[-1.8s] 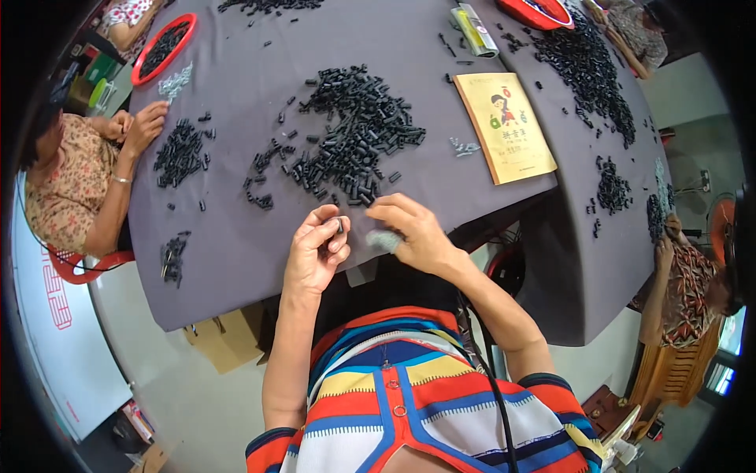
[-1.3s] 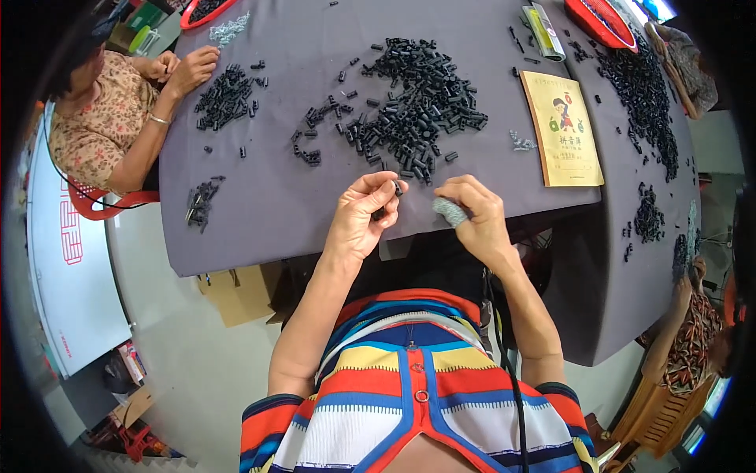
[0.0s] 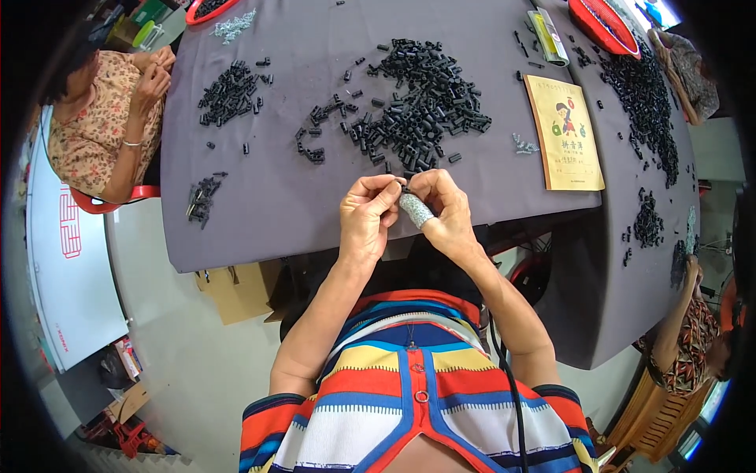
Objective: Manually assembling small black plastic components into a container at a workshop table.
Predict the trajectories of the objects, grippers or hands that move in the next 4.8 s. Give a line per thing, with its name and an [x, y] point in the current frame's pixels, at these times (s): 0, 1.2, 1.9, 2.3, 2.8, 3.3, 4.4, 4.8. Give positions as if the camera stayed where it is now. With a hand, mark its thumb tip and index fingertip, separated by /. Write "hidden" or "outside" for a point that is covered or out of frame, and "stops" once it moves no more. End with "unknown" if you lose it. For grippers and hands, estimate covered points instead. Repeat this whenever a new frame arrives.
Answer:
left hand: [393, 183]/[389, 181] [402, 183]/[399, 194] [397, 176]/[398, 197] [392, 168]/[401, 198] [398, 175]/[402, 200] [400, 179]/[404, 199] [402, 181]/[405, 186] [401, 179]/[408, 184]
right hand: [407, 201]/[417, 191] [413, 193]/[418, 197] [407, 190]/[416, 190] [404, 190]/[414, 189] [412, 184]/[424, 186] [411, 187]/[419, 186] [424, 192]/[414, 177] [423, 186]/[415, 173]

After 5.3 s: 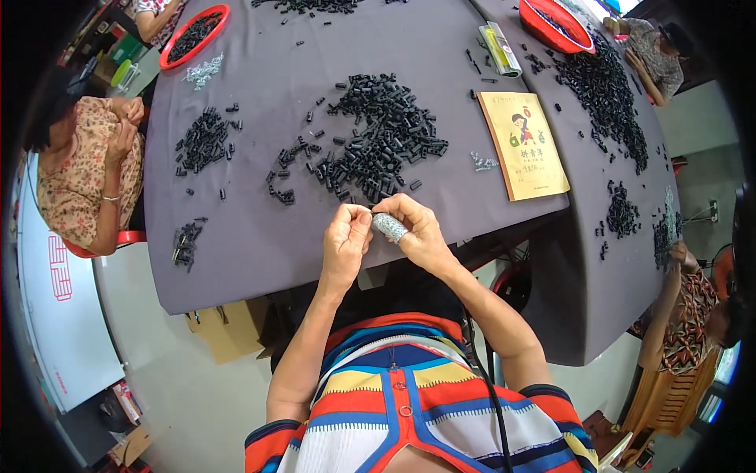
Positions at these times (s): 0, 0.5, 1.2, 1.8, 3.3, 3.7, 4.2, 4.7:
small black plastic sleeve: [373, 213] hidden hidden hidden [394, 211] [400, 207] [399, 211] hidden
left hand: [368, 211]/[371, 218] [369, 213]/[370, 219] [369, 221]/[370, 227] [369, 222]/[368, 227] [395, 217]/[390, 215] [395, 213]/[391, 213] [388, 218]/[391, 222] [391, 217]/[389, 220]
right hand: [383, 219]/[377, 210] [441, 162]/[442, 155] [497, 81]/[488, 69] [482, 89]/[474, 79] [405, 213]/[397, 204] [411, 207]/[401, 194] [403, 220]/[395, 207] [403, 225]/[397, 214]

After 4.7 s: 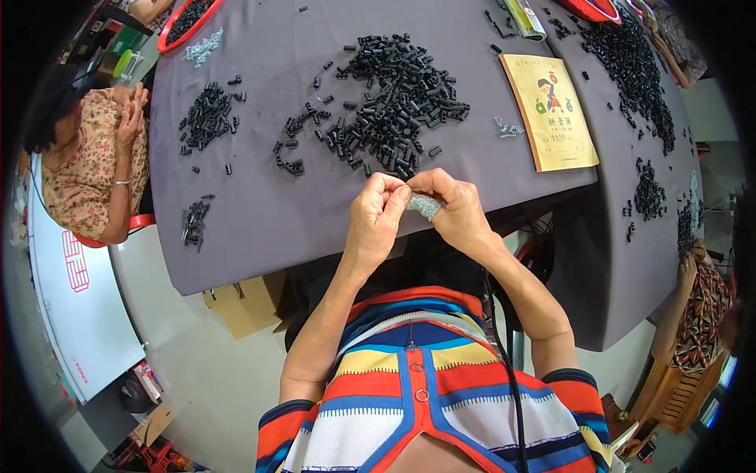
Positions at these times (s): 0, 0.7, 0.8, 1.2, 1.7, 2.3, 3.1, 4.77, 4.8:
left hand: [407, 188]/[406, 191] [384, 180]/[383, 186] [361, 180]/[360, 187] [350, 190]/[347, 195] [354, 194]/[349, 199] [356, 196]/[351, 201] [351, 200]/[349, 206] [328, 229]/[327, 231] [328, 241]/[327, 243]
right hand: [420, 197]/[414, 184] [446, 167]/[441, 149] [479, 129]/[476, 116] [509, 55]/[503, 43] [518, 37]/[512, 23] [497, 24]/[503, 20] [523, 20]/[527, 18] [496, 132]/[479, 116] [500, 137]/[483, 121]

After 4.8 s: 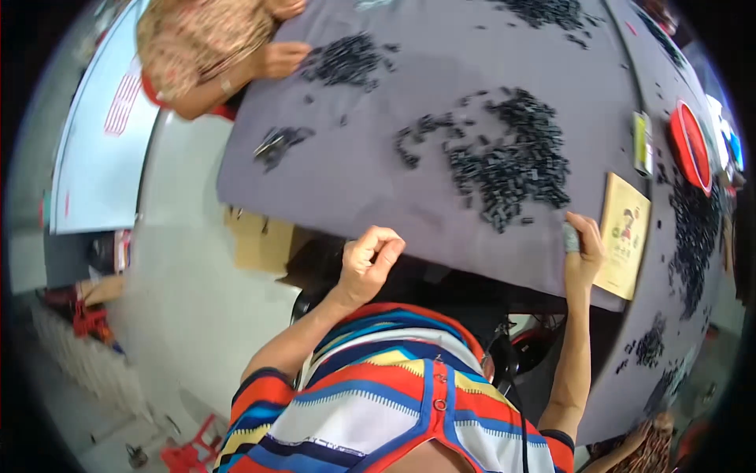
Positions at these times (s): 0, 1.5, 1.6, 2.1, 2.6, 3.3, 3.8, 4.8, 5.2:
small black plastic sleeve: [527, 220] [527, 220] [527, 220] [527, 220] [526, 228] [524, 239] [509, 236] [458, 227] [435, 205]
left hand: [397, 241]/[394, 242] [424, 266]/[427, 264] [428, 263]/[432, 260] [437, 261]/[438, 258] [519, 224]/[521, 216] [514, 242]/[517, 235] [501, 241]/[506, 232] [453, 229]/[458, 222] [434, 212]/[435, 204]
right hand: [573, 235]/[569, 216] [574, 258]/[574, 233] [573, 252]/[573, 233] [563, 250]/[562, 237] [549, 249]/[552, 233] [540, 260]/[540, 242] [534, 254]/[541, 240] [460, 260]/[458, 236] [469, 219]/[466, 198]

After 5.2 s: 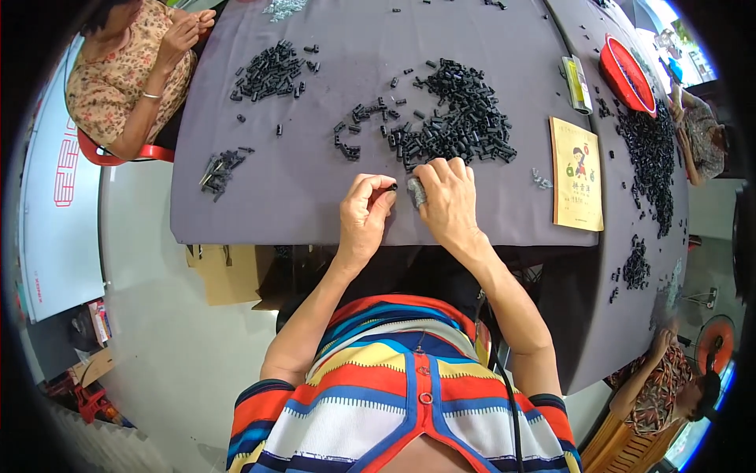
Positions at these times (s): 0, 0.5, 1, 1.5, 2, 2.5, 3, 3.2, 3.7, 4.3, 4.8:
small black plastic sleeve: [392, 187] [398, 187] [414, 193] [415, 194] [417, 195] [421, 196] [420, 195] [418, 199] [416, 198] [416, 196] [414, 202]
left hand: [392, 195]/[391, 186] [396, 194]/[399, 187] [411, 198]/[416, 189] [411, 197]/[417, 189] [414, 199]/[418, 191] [417, 195]/[426, 191] [414, 194]/[422, 189] [412, 194]/[420, 192] [411, 190]/[419, 191] [414, 188]/[422, 192] [415, 185]/[419, 180]
right hand: [429, 194]/[421, 174] [443, 201]/[432, 181] [436, 205]/[429, 189] [429, 210]/[428, 189] [439, 210]/[434, 190] [435, 212]/[434, 193] [438, 215]/[432, 197] [429, 217]/[430, 202] [426, 212]/[426, 202] [426, 208]/[424, 200] [417, 211]/[426, 198]

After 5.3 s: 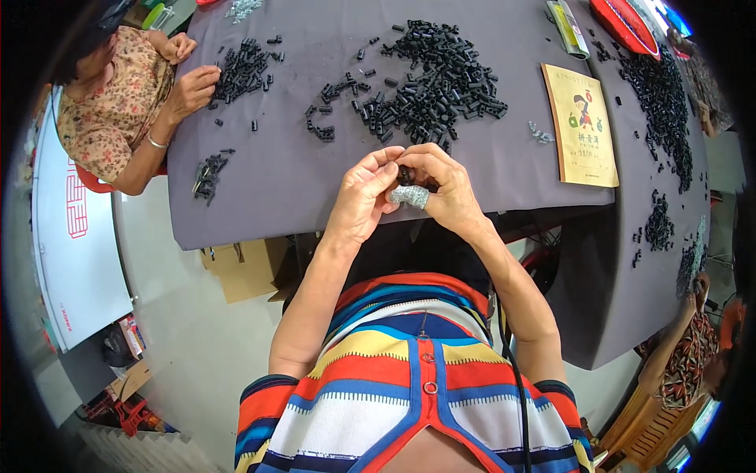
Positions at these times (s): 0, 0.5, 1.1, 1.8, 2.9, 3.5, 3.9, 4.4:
small black plastic sleeve: [404, 175] [403, 178] [394, 180] [385, 182] hidden [399, 166] [412, 174] [410, 177]
left hand: [399, 165]/[399, 152] [398, 170]/[396, 154] [395, 171]/[391, 155] [382, 169]/[392, 167] [413, 172]/[413, 163] [394, 163]/[394, 154] [405, 172]/[408, 165] [404, 173]/[405, 163]
right hand: [401, 191]/[401, 163] [395, 193]/[401, 171] [402, 186]/[399, 170] [544, 148]/[538, 130] [509, 150]/[505, 137] [438, 189]/[429, 175] [430, 188]/[424, 171] [437, 190]/[423, 174]

